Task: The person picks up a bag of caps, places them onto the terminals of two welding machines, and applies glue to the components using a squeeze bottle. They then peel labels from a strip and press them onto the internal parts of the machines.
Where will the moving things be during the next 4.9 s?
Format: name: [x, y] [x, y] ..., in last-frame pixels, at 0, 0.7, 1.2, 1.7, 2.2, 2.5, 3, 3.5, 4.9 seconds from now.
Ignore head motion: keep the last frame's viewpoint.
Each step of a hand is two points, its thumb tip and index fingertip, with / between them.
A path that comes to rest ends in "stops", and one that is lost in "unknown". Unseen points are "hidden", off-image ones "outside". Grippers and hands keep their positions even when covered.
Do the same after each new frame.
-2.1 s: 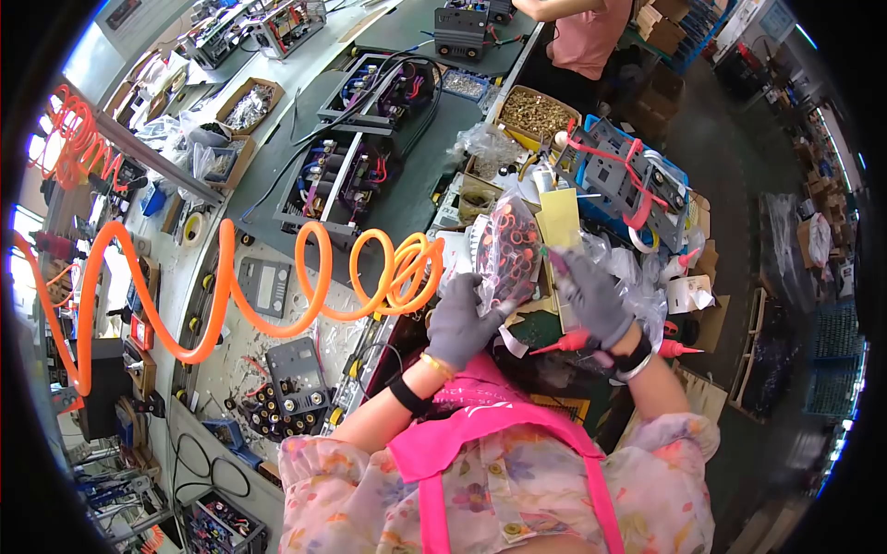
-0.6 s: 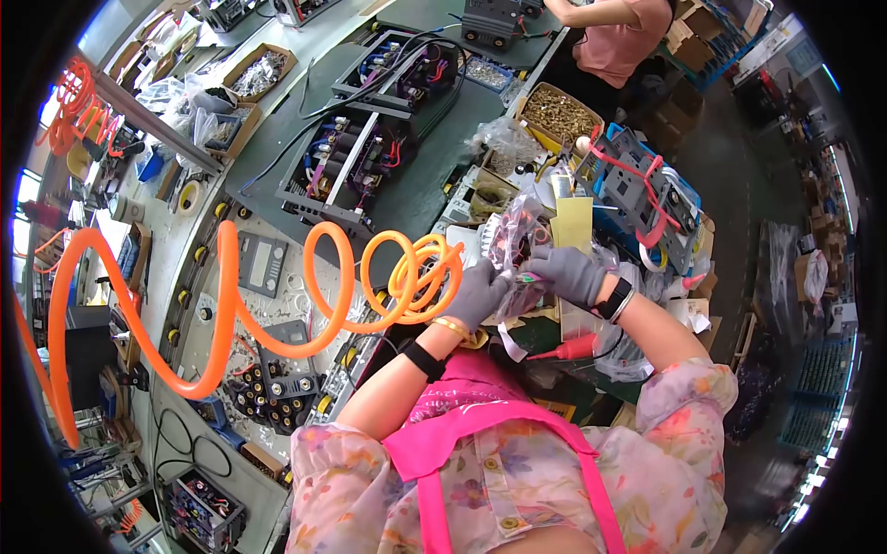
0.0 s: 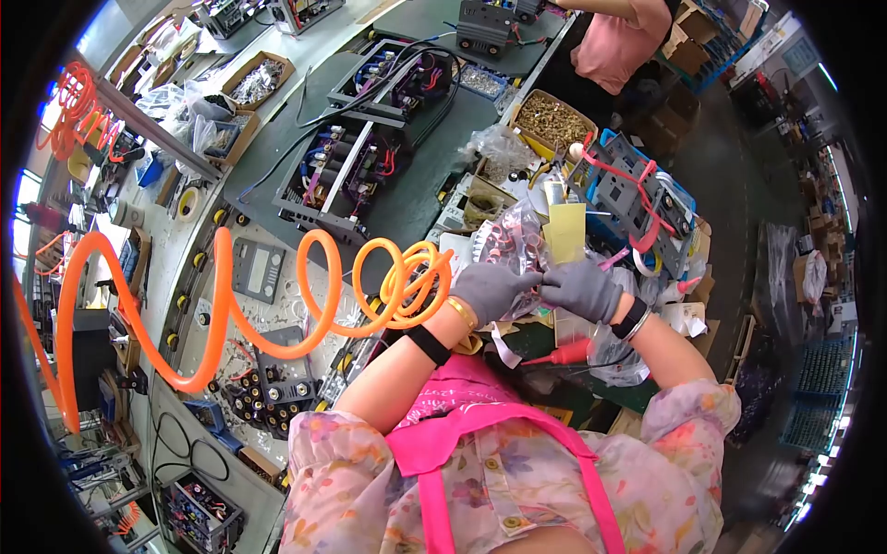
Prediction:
clear bag of red and black caps: [514, 252] [526, 273] stops
left hand: [508, 290]/[535, 274] [498, 279]/[505, 257] [482, 263]/[459, 227] [470, 268]/[448, 230] [480, 278]/[452, 258] [489, 272]/[456, 250] [490, 268]/[457, 248] [494, 269]/[455, 250] [491, 266]/[450, 239]
right hand: [552, 296]/[547, 292] [564, 297]/[566, 286] [568, 297]/[568, 291] [568, 299]/[566, 293] [565, 299]/[561, 291] [563, 298]/[559, 289] [561, 297]/[557, 286] [534, 333]/[529, 319] [477, 321]/[475, 302]

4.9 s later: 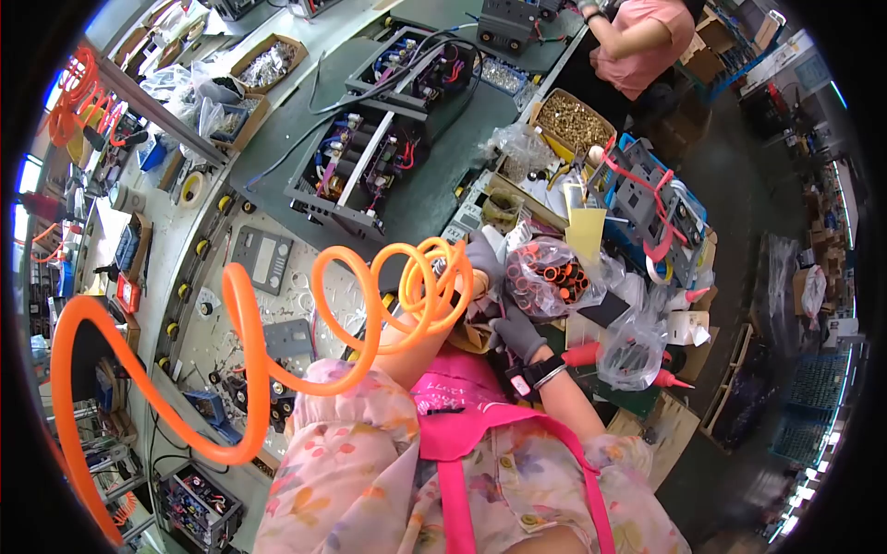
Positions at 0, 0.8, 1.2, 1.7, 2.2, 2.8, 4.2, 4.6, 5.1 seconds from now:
pink utility knife: hidden [599, 280] [565, 166] [560, 156] stops
clear, nearly empty plastic bag: [631, 353] [631, 353] [631, 353] [631, 353] [691, 367] [653, 366] [600, 391] [573, 428] [475, 380]
left hand: [510, 268]/[468, 238] [462, 352]/[463, 344] [465, 316]/[462, 301] [466, 332]/[469, 321] [338, 283]/[345, 280] [473, 393]/[472, 381] [528, 412]/[531, 399] [538, 470]/[538, 459] [379, 418]/[384, 400]
right hand: [492, 322]/[490, 302] [598, 246]/[594, 246] [579, 171]/[566, 152] [612, 356]/[614, 345] [628, 384]/[632, 375] [621, 362]/[629, 351] [537, 375]/[543, 352] [510, 397]/[510, 374] [574, 377]/[562, 361]

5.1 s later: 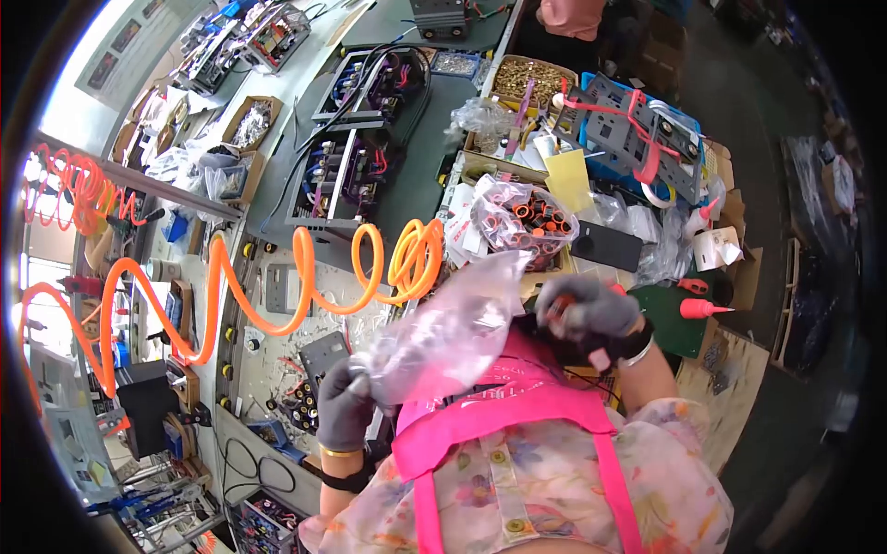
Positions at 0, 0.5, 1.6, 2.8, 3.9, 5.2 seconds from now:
clear, nearly empty plastic bag: [446, 332] [387, 373] [291, 472] [287, 533] stops
yellow label backing sheet: hidden hidden hidden [283, 526] [297, 540] hidden
grey-green conveyor pallet: hidden hidden [277, 526] outside outside outside
open welding machine with purple board: hidden [238, 504] [267, 537] outside outside outside
left hand: [365, 381]/[371, 366] [313, 418]/[318, 393] [323, 484]/[312, 481] outside [295, 536]/[295, 535] [320, 369]/[332, 362]
right hand: [557, 314]/[540, 301] [545, 200]/[541, 190] [288, 496]/[282, 490] [307, 542]/[300, 537] [309, 503]/[305, 499] [406, 423]/[401, 409]

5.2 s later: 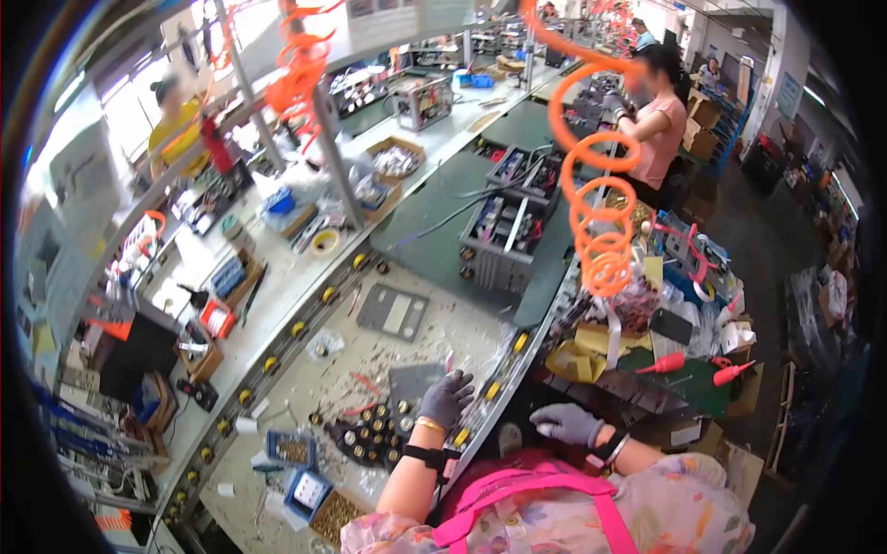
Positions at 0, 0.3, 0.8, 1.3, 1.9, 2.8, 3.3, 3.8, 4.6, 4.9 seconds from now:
dark green conveyor pallet: [471, 235] [493, 222] [493, 229] [433, 321] [381, 391] stops
open grey-framed welding machine: [504, 238] [504, 238] [499, 235] [427, 336] [343, 447] [344, 443] [372, 470] [379, 447] [419, 412] [437, 406]
open grey-framed welding machine: [528, 176] [528, 176] [542, 171] [477, 243] [395, 342] [400, 338] [399, 337] [357, 330] [354, 363] [356, 363]
left hand: [453, 373]/[462, 373] [485, 315]/[488, 322] [492, 312]/[493, 323] [425, 420]/[423, 424] [324, 472]/[303, 477] [324, 475]/[296, 466] [354, 511]/[322, 490] [379, 500]/[341, 483] [399, 445]/[364, 437] [404, 442]/[363, 438]
right hand: [541, 430]/[534, 420] [599, 402]/[593, 394] [617, 400]/[612, 392] [572, 410]/[565, 400] [390, 349]/[377, 337] [541, 442]/[536, 435] [400, 353]/[389, 343] [342, 347]/[337, 341] [363, 363]/[339, 355] [502, 376]/[492, 368]

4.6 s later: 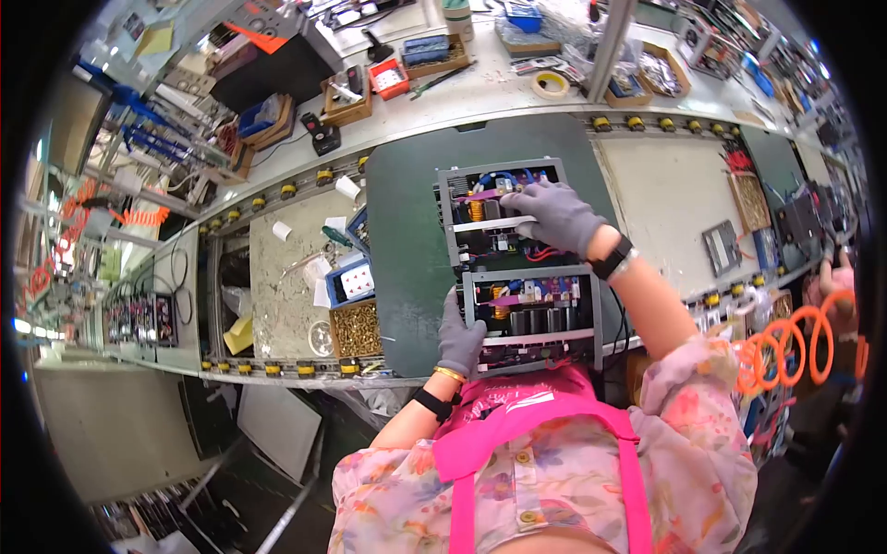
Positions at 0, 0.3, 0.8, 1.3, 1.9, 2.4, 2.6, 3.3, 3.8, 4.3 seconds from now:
red squeeze glue bottle: [680, 461] [680, 461] [680, 461] [666, 454] [679, 338] [488, 185] [478, 178] [508, 185] [615, 253] [603, 244]
right hand: [523, 230]/[508, 204] [617, 356]/[617, 341] [674, 443]/[680, 443] [685, 457]/[680, 465] [681, 357]/[709, 325] [478, 194]/[488, 162] [468, 185]/[478, 158] [505, 195]/[518, 163] [615, 256]/[633, 238] [600, 245]/[618, 227]

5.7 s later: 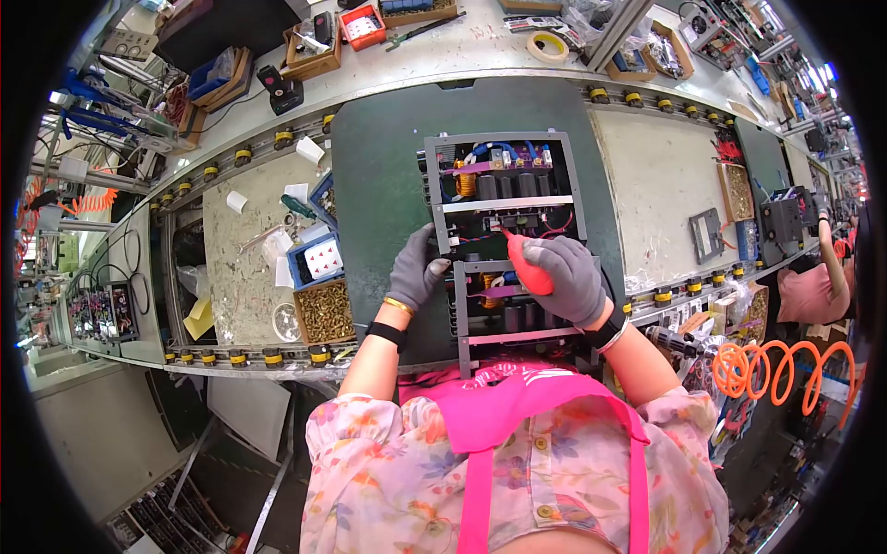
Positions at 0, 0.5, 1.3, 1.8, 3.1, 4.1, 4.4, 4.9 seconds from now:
open grey-framed welding machine: [502, 190] [504, 166] [506, 165] [508, 147] [510, 138] [516, 133] [515, 130] [468, 113]
red squeeze glue bottle: [528, 263] [563, 212] [527, 202] [638, 152] [541, 154] [483, 188] [484, 189] [543, 159]
left hand: [450, 261]/[430, 223] [444, 210]/[430, 211] [439, 208]/[429, 210] [431, 134]/[436, 176] [426, 127]/[438, 166] [425, 130]/[440, 161] [424, 130]/[440, 162] [387, 235]/[398, 245]
right hand: [529, 274]/[530, 250] [556, 219]/[585, 187] [518, 210]/[538, 176] [621, 162]/[657, 123] [530, 165]/[550, 129] [482, 200]/[470, 169] [488, 203]/[467, 172] [553, 164]/[544, 126]

